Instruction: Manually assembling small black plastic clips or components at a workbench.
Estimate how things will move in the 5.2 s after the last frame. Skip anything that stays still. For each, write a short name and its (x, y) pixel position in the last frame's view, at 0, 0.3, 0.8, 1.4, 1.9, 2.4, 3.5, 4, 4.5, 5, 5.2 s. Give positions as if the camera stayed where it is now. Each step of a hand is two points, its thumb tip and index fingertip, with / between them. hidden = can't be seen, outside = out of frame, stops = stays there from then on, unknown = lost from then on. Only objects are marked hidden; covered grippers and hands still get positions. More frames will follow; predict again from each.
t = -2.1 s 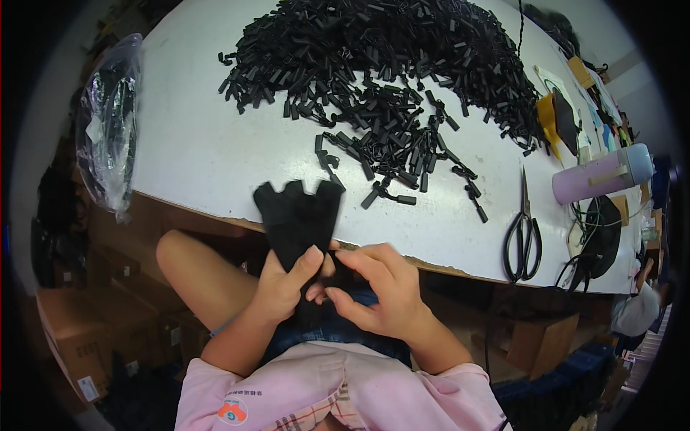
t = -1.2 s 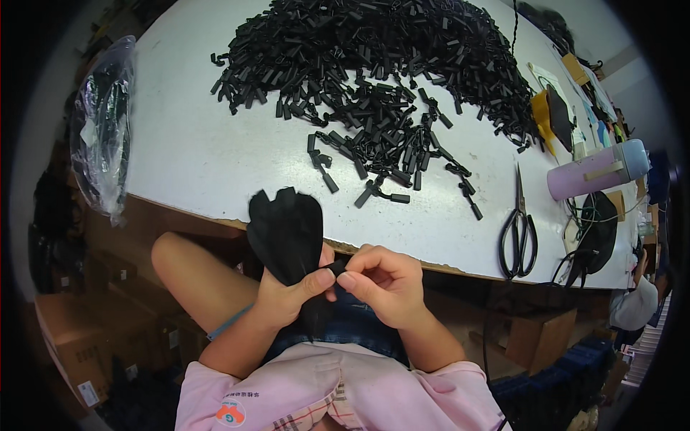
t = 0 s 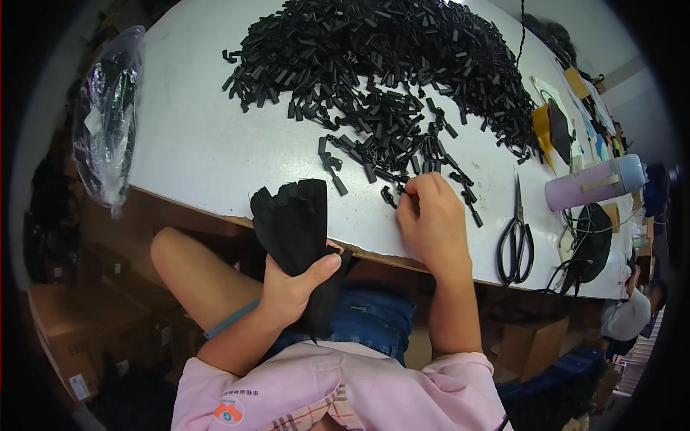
bundle of black zipper tapes: (296, 235) (303, 238) (315, 244) (324, 248) (290, 245) (300, 239) (294, 248) (292, 248) (304, 249) (304, 255) (306, 258)
black zipper slider with pull tab: (401, 191) (347, 245) (354, 253) (366, 256) (351, 249) (349, 265) (352, 265) (349, 264) hidden hidden hidden
left hand: (335, 260)/(331, 245) (344, 263)/(342, 249) (346, 269)/(347, 250) (351, 278)/(350, 254) (338, 266)/(336, 248) (340, 272)/(344, 256) (339, 275)/(341, 256) (340, 273)/(338, 262) (346, 276)/(343, 257) (344, 280)/(342, 259) (348, 284)/(346, 263)
right hand: (409, 198)/(411, 192) (356, 258)/(361, 245) (358, 267)/(358, 258) (364, 272)/(363, 264) (350, 268)/(355, 260) (355, 275)/(355, 273) (349, 276)/(348, 273) (354, 276)/(357, 269) (356, 273)/(353, 260) (355, 276)/(358, 264) (358, 280)/(360, 266)

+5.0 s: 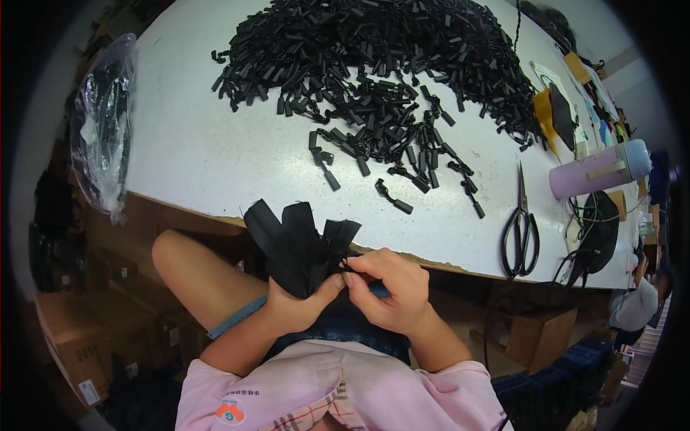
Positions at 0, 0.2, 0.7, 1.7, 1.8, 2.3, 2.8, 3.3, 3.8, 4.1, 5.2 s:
bundle of black zipper tapes: (301, 252) (303, 255) (306, 250) (287, 235) (277, 255) (293, 229) (289, 229) (304, 237) (301, 237) (282, 248) (267, 254)
black zipper slider with pull tab: (394, 199) (394, 199) (394, 199) (394, 199) (394, 199) (364, 221) (331, 244) (348, 248) (344, 246) (343, 249) (325, 280)
left hand: (342, 277)/(340, 256) (346, 281)/(344, 260) (343, 281)/(342, 266) (332, 278)/(328, 257) (333, 277)/(331, 260) (324, 255)/(325, 241) (334, 254)/(331, 241) (344, 268)/(339, 250) (339, 266)/(337, 249) (333, 272)/(330, 252) (320, 285)/(318, 263)
right hand: (353, 273)/(355, 261) (355, 277)/(357, 263) (357, 279)/(355, 266) (341, 270)/(339, 270) (342, 269)/(342, 267) (382, 181)/(390, 167) (355, 255)/(347, 240) (356, 267)/(356, 257) (357, 267)/(348, 257) (346, 274)/(353, 263) (333, 285)/(335, 283)

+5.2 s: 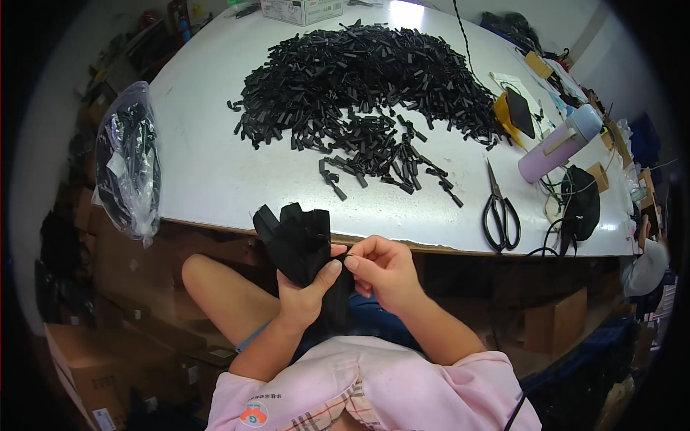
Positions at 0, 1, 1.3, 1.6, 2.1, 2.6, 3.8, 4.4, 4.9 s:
bundle of black zipper tapes: (298, 246) (303, 247) (308, 248) (306, 249) (301, 250) (306, 252) (298, 258) (306, 237) (311, 243)
black zipper slider with pull tab: (399, 184) (399, 184) (399, 184) (399, 184) (399, 184) (399, 184) (399, 184) (387, 194) (351, 219)
left hand: (340, 265)/(336, 249) (342, 261)/(342, 246) (344, 265)/(345, 249) (344, 272)/(341, 249) (340, 260)/(338, 252) (336, 261)/(332, 247) (344, 271)/(344, 248) (342, 249)/(339, 240) (345, 256)/(343, 243)
right hand: (350, 264)/(351, 264) (352, 265)/(354, 261) (356, 264)/(356, 265) (355, 267)/(351, 268) (350, 264)/(351, 254) (345, 264)/(353, 256) (354, 254)/(350, 255) (391, 210)/(388, 200) (359, 248)/(353, 237)

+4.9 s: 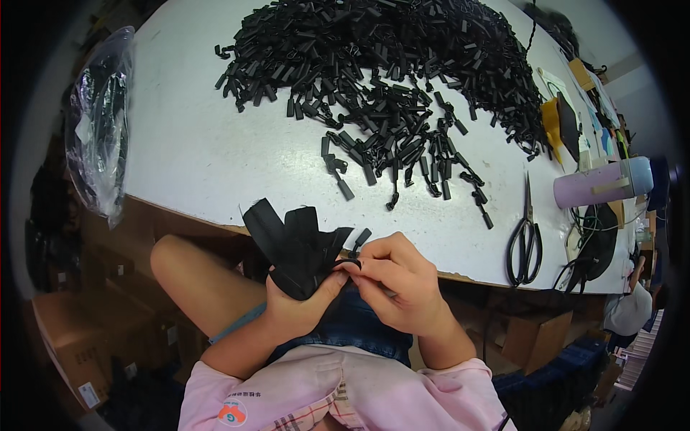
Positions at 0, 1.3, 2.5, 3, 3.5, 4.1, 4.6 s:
bundle of black zipper tapes: (300, 253) (291, 252) (304, 241) (271, 283) (298, 243) (286, 248) (283, 249)
black zipper slider with pull tab: (395, 189) (395, 189) (395, 189) (395, 189) (398, 189) (342, 233) (348, 260)
left hand: (342, 275)/(341, 260) (336, 279)/(337, 264) (333, 268)/(336, 259) (329, 294)/(335, 284) (336, 268)/(332, 253) (341, 273)/(335, 254) (334, 277)/(334, 255)
right hand: (362, 271)/(356, 261) (358, 279)/(355, 277) (329, 290)/(337, 280) (351, 285)/(348, 284) (402, 221)/(398, 212) (358, 268)/(358, 262) (353, 277)/(356, 272)

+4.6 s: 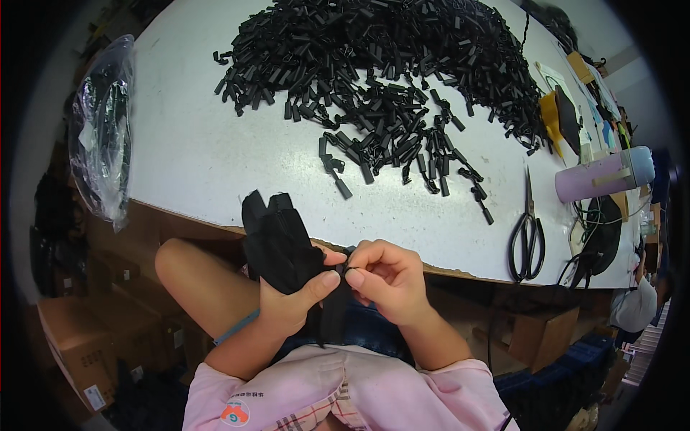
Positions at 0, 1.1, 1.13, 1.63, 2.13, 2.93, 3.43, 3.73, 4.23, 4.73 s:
black zipper slider with pull tab: (406, 170) (406, 170) (406, 170) (406, 170) (406, 170) (406, 169) (343, 234) (341, 242) (343, 251) (337, 246)
right hand: (353, 274)/(355, 269) (347, 280)/(347, 273) (346, 280)/(349, 271) (338, 289)/(339, 273) (361, 275)/(362, 263) (410, 185)/(418, 179) (354, 267)/(357, 256) (353, 269)/(358, 256) (354, 281)/(354, 278) (347, 278)/(348, 273)

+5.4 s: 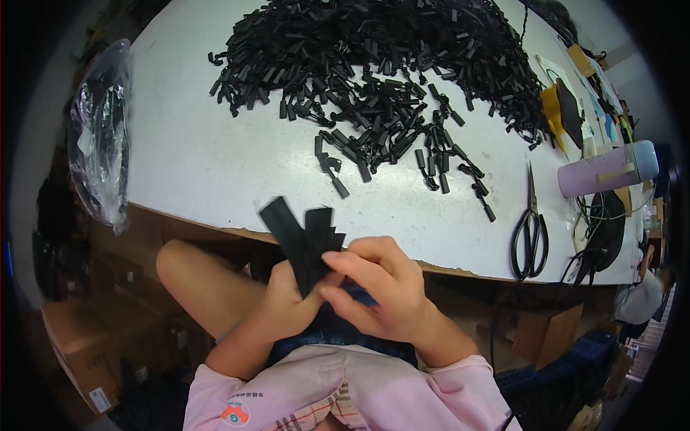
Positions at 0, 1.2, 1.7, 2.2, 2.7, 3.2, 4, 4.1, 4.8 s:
bundle of black zipper tapes: (307, 248) (292, 245) (277, 249) (279, 246) (277, 250) (279, 250) (262, 270) (270, 307) (283, 237)
black zipper slider with pull tab: (424, 170) (367, 216) (326, 232) (340, 262) hidden hidden hidden hidden hidden
black zipper slider with pull tab: hidden hidden (400, 149) (400, 149) (400, 149) (400, 149) (400, 149) (400, 149) (399, 170)
left hand: (339, 275)/(338, 261) (341, 267)/(338, 255) (334, 266)/(330, 251) (330, 271)/(332, 257) (332, 269)/(334, 255) (334, 272)/(332, 263) (331, 288)/(326, 270) (335, 290)/(336, 279) (323, 256)/(328, 248)
right hand: (334, 283)/(341, 266) (396, 236)/(395, 225) (350, 267)/(347, 256) (350, 272)/(353, 268) (343, 274)/(346, 272) (347, 281)/(353, 273) (339, 277)/(340, 279) (340, 274)/(336, 270) (378, 228)/(389, 203)

